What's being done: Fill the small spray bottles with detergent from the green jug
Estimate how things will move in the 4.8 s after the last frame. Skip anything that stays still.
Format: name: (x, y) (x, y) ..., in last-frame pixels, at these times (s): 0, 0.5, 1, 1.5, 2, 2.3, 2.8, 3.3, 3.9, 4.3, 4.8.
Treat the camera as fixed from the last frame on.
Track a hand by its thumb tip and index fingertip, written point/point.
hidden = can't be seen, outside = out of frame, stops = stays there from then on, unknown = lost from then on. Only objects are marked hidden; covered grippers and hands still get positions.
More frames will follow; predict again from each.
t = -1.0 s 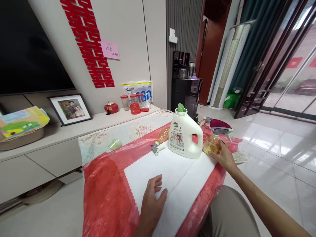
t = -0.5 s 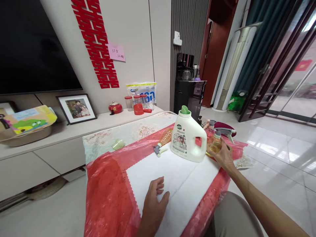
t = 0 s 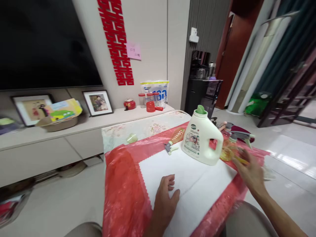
yellow ribbed spray bottle body: (178, 136) (178, 136) (175, 136) (159, 148) (165, 171) (166, 170) (174, 175) (175, 177) (161, 171) (163, 173) (166, 174)
grey and pale green trigger spray head: (169, 147) (169, 147) (167, 147) (174, 141) (179, 147) (173, 143) (181, 147) (182, 146) (165, 141) (173, 148) (172, 148)
left hand: (176, 191)/(175, 178) (175, 194)/(175, 178) (174, 192)/(174, 177) (169, 180)/(153, 167) (173, 184)/(155, 166) (176, 183)/(162, 168) (184, 190)/(174, 173) (184, 194)/(176, 176) (173, 180)/(158, 168) (170, 184)/(153, 169) (174, 186)/(159, 169)
right hand: (231, 156)/(239, 150) (179, 157)/(176, 154) (170, 151)/(174, 147) (178, 150)/(180, 150) (182, 160)/(184, 159) (187, 144)/(180, 150) (174, 159)/(172, 149) (177, 158)/(171, 145) (168, 162)/(163, 154) (167, 162)/(172, 157) (169, 161)/(167, 152)

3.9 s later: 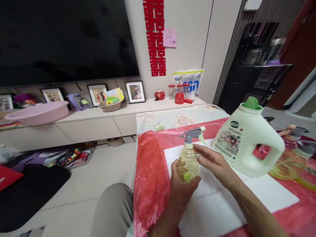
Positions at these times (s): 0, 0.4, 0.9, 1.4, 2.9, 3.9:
yellow ribbed spray bottle body: (188, 164) (189, 166) (192, 168) (194, 168) (196, 169) (188, 163)
grey and pale green trigger spray head: (195, 134) (205, 144) (205, 143) (203, 141) (223, 146) (288, 148)
left hand: (200, 177)/(183, 160) (194, 179)/(178, 159) (199, 183)/(184, 160) (200, 184)/(185, 161) (202, 186)/(186, 161) (195, 177)/(179, 160)
right hand: (197, 157)/(191, 147) (196, 157)/(202, 153) (198, 155)/(196, 147) (202, 156)/(199, 147) (211, 154)/(215, 132) (252, 146)/(273, 122)

